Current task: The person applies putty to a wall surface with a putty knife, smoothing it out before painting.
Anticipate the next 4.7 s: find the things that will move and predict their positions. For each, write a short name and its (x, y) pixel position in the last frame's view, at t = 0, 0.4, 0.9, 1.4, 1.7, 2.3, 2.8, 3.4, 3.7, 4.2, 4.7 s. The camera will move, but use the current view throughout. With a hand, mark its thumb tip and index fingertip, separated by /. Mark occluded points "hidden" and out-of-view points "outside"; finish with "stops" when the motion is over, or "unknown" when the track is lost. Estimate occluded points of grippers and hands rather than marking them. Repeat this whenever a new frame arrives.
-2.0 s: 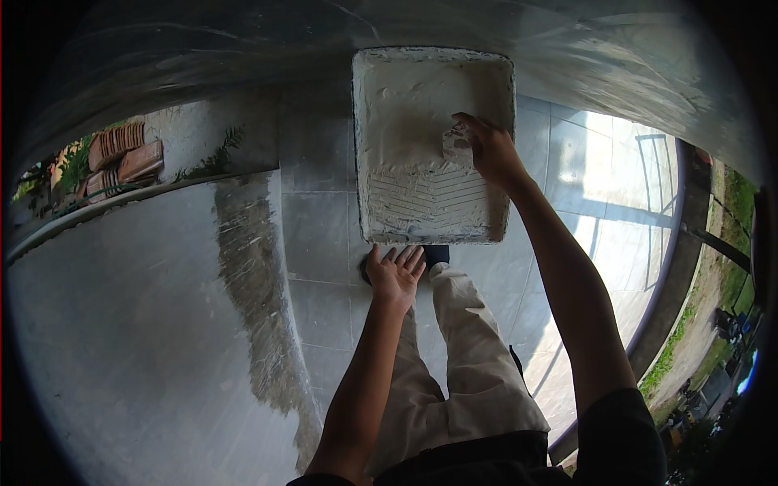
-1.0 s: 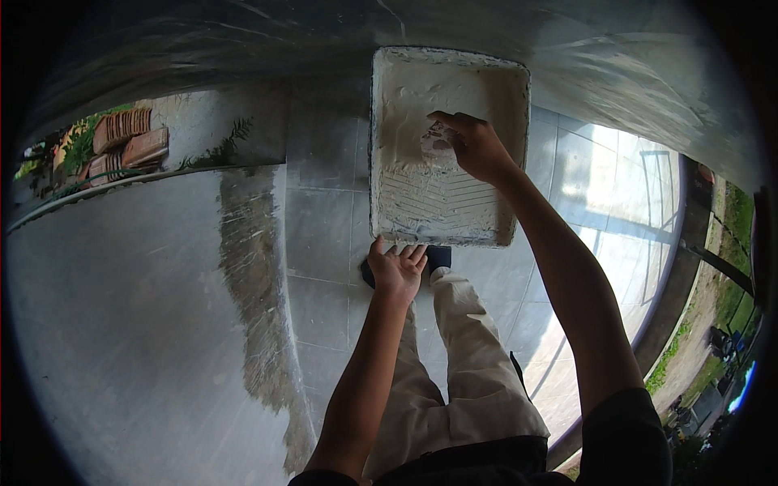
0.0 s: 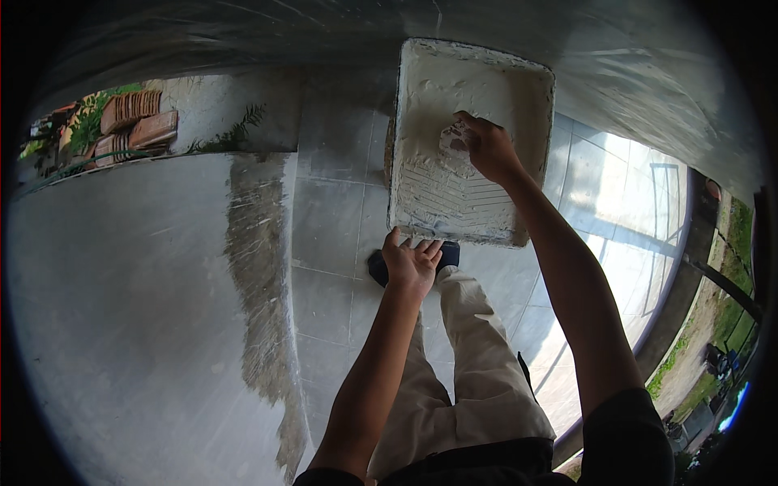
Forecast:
putty-smeared flat scraper: (455, 140) (440, 150) (421, 130) (430, 143) (434, 177) (296, 172) (88, 315) hidden hidden hidden hidden
right hand: (469, 140)/(455, 113) (458, 151)/(440, 123) (439, 131)/(418, 103) (446, 146)/(432, 118) (452, 177)/(442, 149) (312, 169)/(304, 138) (83, 310)/(71, 284) unknown

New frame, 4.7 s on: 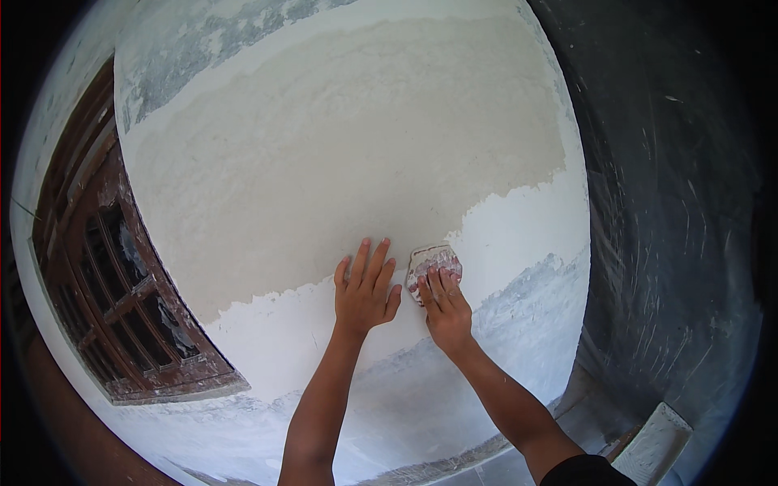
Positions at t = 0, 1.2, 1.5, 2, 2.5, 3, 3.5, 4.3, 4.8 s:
putty-smeared flat scraper: (433, 269) (445, 237) (473, 232) (442, 243) (464, 248) (452, 236) (447, 236) (409, 233) (437, 227)
right hand: (436, 298)/(421, 279) (454, 238)/(460, 207) (468, 239)/(474, 217) (449, 248)/(447, 227) (471, 247)/(478, 226) (449, 243)/(452, 219) (452, 240)/(458, 217) (421, 236)/(426, 212) (445, 224)/(457, 201)

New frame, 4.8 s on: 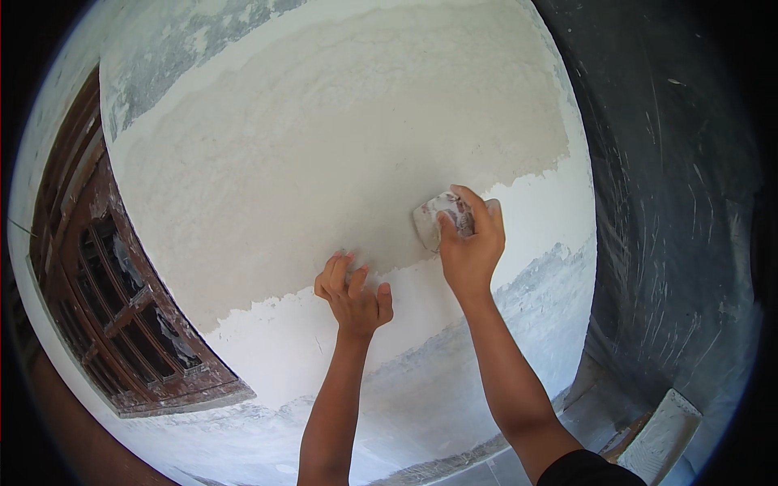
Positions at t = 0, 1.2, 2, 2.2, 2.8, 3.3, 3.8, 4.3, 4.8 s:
putty-smeared flat scraper: (442, 219) (472, 207) (396, 226) (453, 199) (371, 243) (490, 233) (412, 262) (479, 233) (421, 245)
left hand: (383, 281)/(363, 262) (385, 280)/(364, 259) (376, 281)/(352, 265) (370, 285)/(344, 269) (367, 282)/(342, 266) (379, 282)/(358, 262) stops
right hand: (451, 215)/(462, 190) (462, 210)/(474, 184) (425, 212)/(435, 184) (440, 204)/(447, 179) (413, 220)/(416, 192) (475, 234)/(486, 211) (437, 255)/(437, 231) (464, 232)/(474, 208) (437, 241)/(445, 215)

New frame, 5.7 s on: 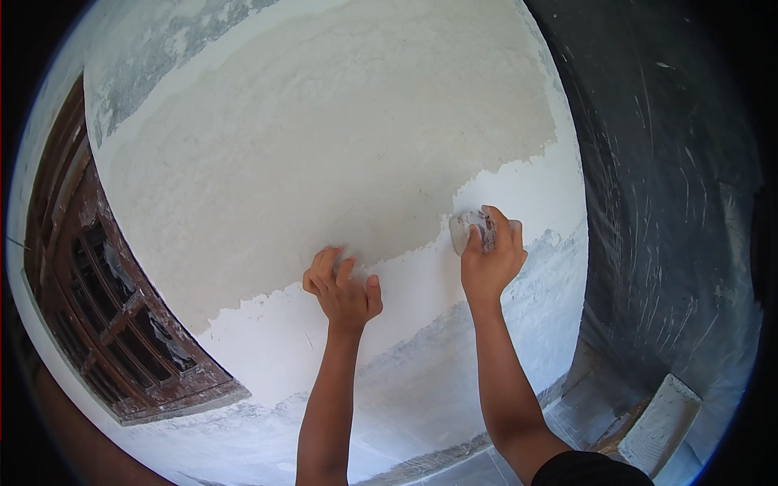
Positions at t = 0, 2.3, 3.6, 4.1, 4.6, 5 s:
putty-smeared flat scraper: (472, 231) (446, 207) (627, 248) (699, 285) (700, 370) (676, 417)
left hand: (372, 274)/(350, 254) (372, 274)/(350, 253) (597, 264)/(591, 247) (681, 293)/(676, 273) (681, 366)/(683, 352) (657, 412)/(661, 401)
right hand: (461, 234)/(474, 211) (444, 212)/(455, 186) (638, 243)/(640, 222) (709, 284)/(716, 265) (706, 372)/(709, 364) (683, 416)/(685, 412)

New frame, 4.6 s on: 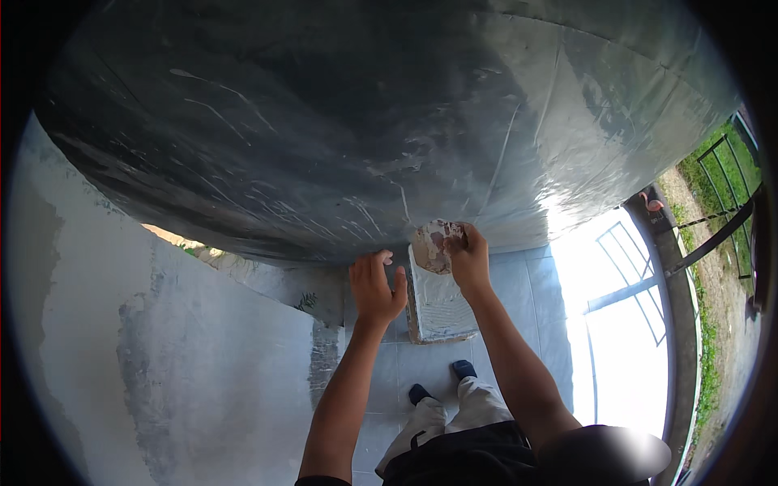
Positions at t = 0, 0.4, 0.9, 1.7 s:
putty-smeared flat scraper: (436, 245) (457, 280) (462, 299) (431, 286)
left hand: (400, 269)/(389, 255) (426, 301)/(418, 291) (439, 339)/(434, 332) (425, 351)/(437, 353)
right hand: (449, 241)/(446, 230) (466, 275)/(465, 268) (471, 296)/(467, 286) (438, 284)/(426, 277)

